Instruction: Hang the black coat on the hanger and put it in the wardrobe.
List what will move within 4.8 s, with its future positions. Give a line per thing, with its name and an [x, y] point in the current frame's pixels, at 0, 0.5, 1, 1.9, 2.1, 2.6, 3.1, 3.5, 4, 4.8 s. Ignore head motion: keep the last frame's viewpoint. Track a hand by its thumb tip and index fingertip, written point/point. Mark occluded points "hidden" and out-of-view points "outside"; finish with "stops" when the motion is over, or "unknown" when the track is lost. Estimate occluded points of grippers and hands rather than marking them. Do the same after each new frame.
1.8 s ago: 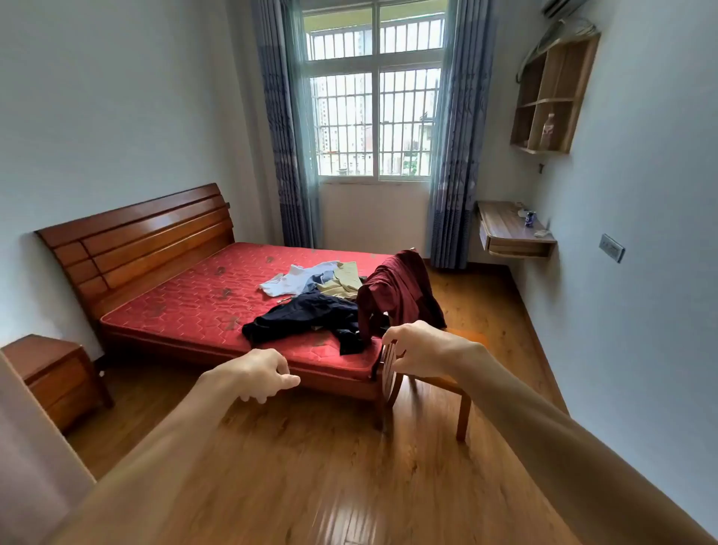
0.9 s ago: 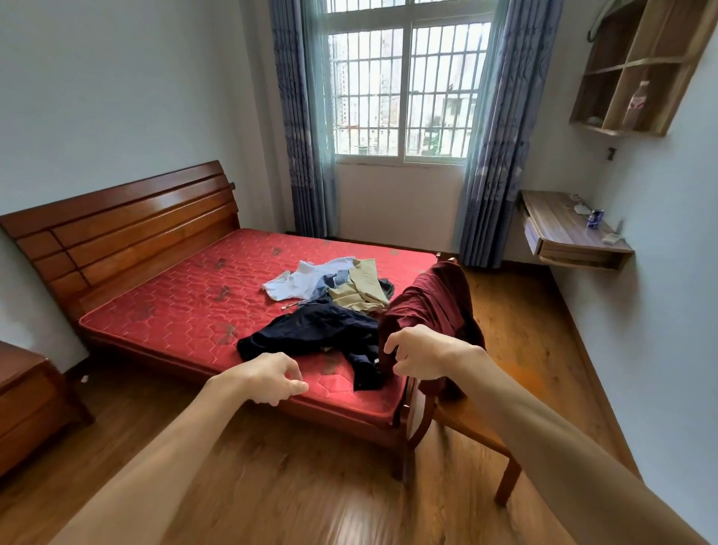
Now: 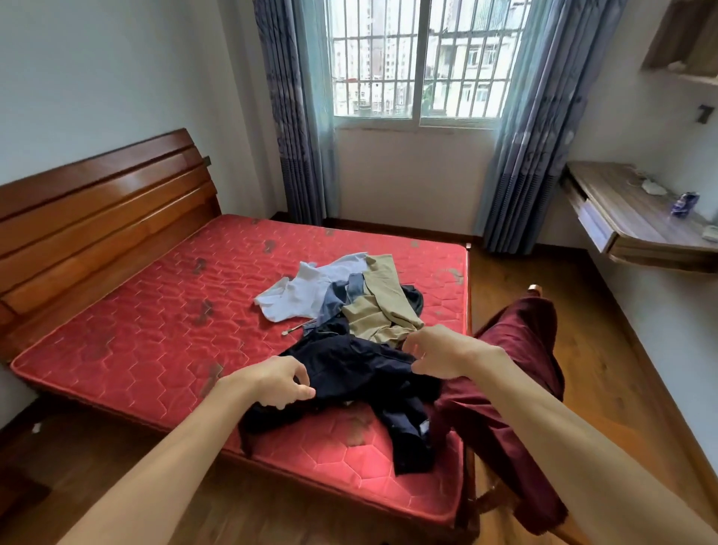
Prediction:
black coat: [346, 375] [346, 375] [346, 375] [346, 375] [333, 375] [323, 349] [319, 297] [316, 247] [330, 225] [316, 217]
left hand: [313, 391]/[308, 392] [335, 303]/[331, 307] [334, 288]/[333, 294] [330, 343]/[331, 332] [333, 354]/[328, 337] [336, 333]/[337, 331] [319, 257]/[334, 255] [313, 200]/[327, 202] [329, 159]/[333, 172] [322, 128]/[320, 144]
right hand: [418, 362]/[404, 349] [407, 282]/[395, 277] [396, 289]/[390, 287] [359, 337]/[360, 334] [353, 347]/[355, 336] [354, 332]/[356, 327] [334, 257]/[349, 262] [341, 227]/[355, 213] [331, 168]/[335, 166] [341, 200]/[342, 200]

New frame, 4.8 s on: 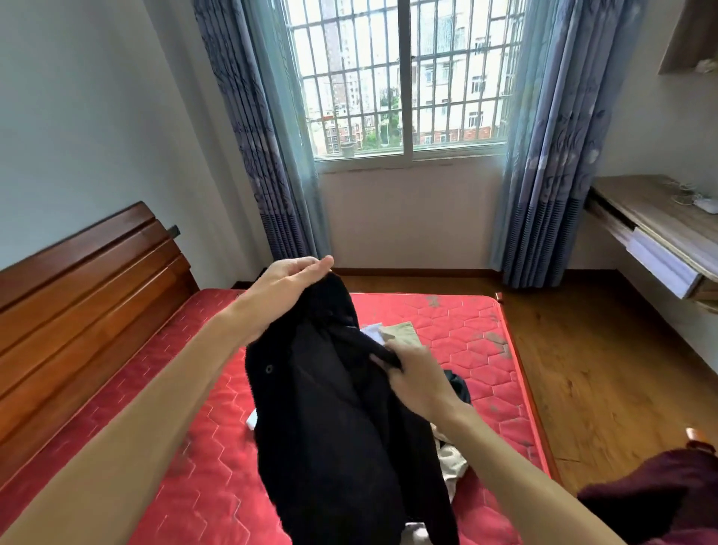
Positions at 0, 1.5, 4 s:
black coat: [342, 421] outside hidden
right hand: [379, 362]/[382, 366] outside unknown

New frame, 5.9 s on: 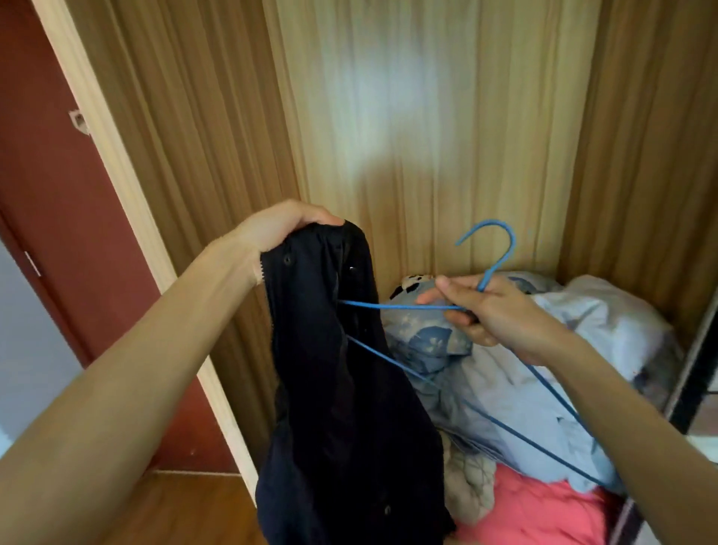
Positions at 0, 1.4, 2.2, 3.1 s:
black coat: [342, 405] [360, 445] [448, 461] [452, 426]
blue wire hanger: [477, 331] [463, 350] [489, 311] [438, 243]
left hand: [352, 224]/[353, 243] [446, 315]/[411, 324] [463, 282]/[430, 296] [418, 240]/[397, 265]
right hand: [437, 281]/[417, 298] [507, 424]/[505, 418] [689, 458]/[698, 445] [581, 315]/[612, 265]

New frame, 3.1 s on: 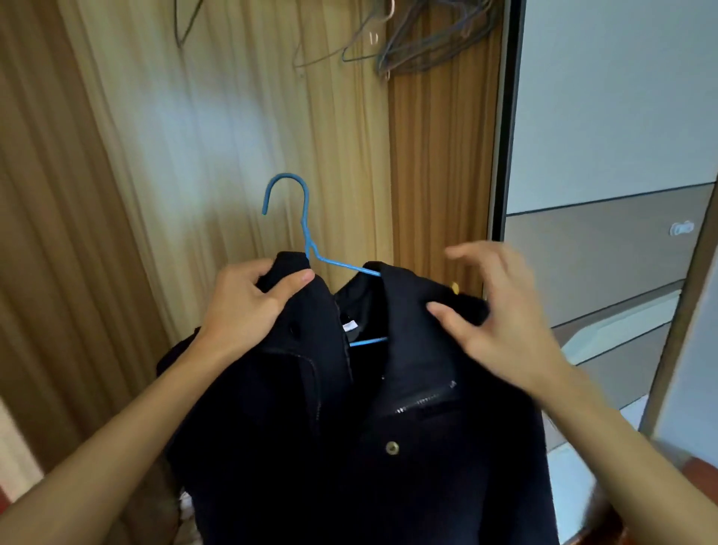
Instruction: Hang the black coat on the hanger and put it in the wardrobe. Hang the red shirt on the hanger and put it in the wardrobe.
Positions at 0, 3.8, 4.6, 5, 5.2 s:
black coat: [359, 421] [153, 205] [153, 205] hidden hidden
left hand: [310, 268]/[292, 292] [126, 311]/[124, 294] [428, 518]/[428, 497] outside unknown
right hand: [430, 305]/[440, 269] [237, 270]/[234, 252] outside/[557, 495] unknown

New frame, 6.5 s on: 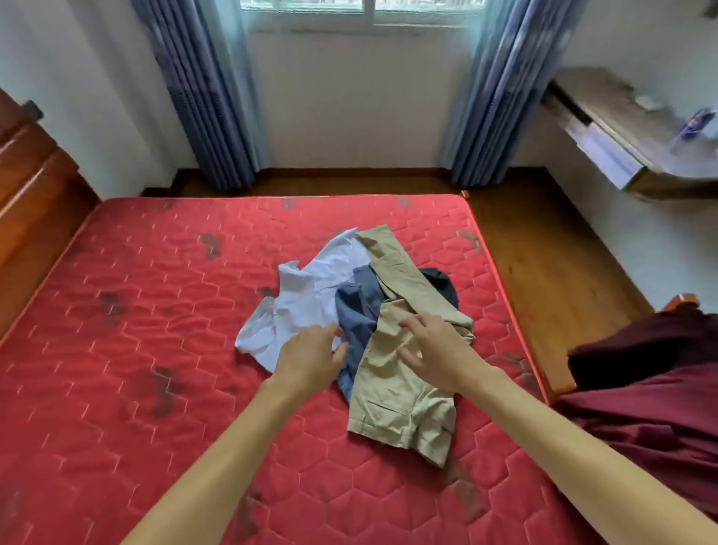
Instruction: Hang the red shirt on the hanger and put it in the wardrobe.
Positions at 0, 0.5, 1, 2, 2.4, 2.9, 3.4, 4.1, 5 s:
red shirt: [656, 433] [656, 433] [656, 433] outside outside outside outside outside outside
left hand: [345, 341]/[339, 332] [508, 339]/[495, 334] [676, 404]/[662, 396] outside outside outside outside outside unknown
right hand: [400, 351]/[404, 325] [572, 360]/[564, 333] outside outside outside outside unknown

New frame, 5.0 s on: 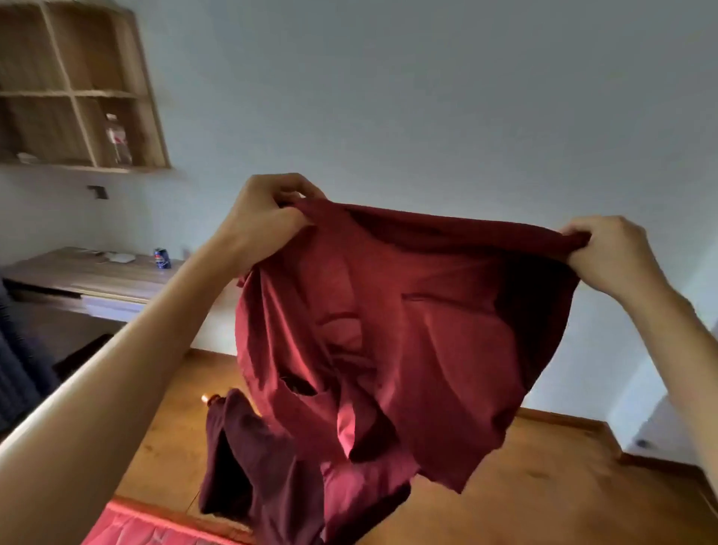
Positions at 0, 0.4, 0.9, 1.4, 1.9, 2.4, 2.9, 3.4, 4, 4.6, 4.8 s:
red shirt: [398, 337] [559, 434] outside outside outside hidden hidden hidden hidden hidden hidden
left hand: [312, 217]/[331, 210] [645, 270]/[664, 238] [676, 314]/[668, 309] [646, 259]/[656, 265] outside outside unknown
right hand: [559, 256]/[551, 248] [620, 275]/[642, 270] outside outside unknown

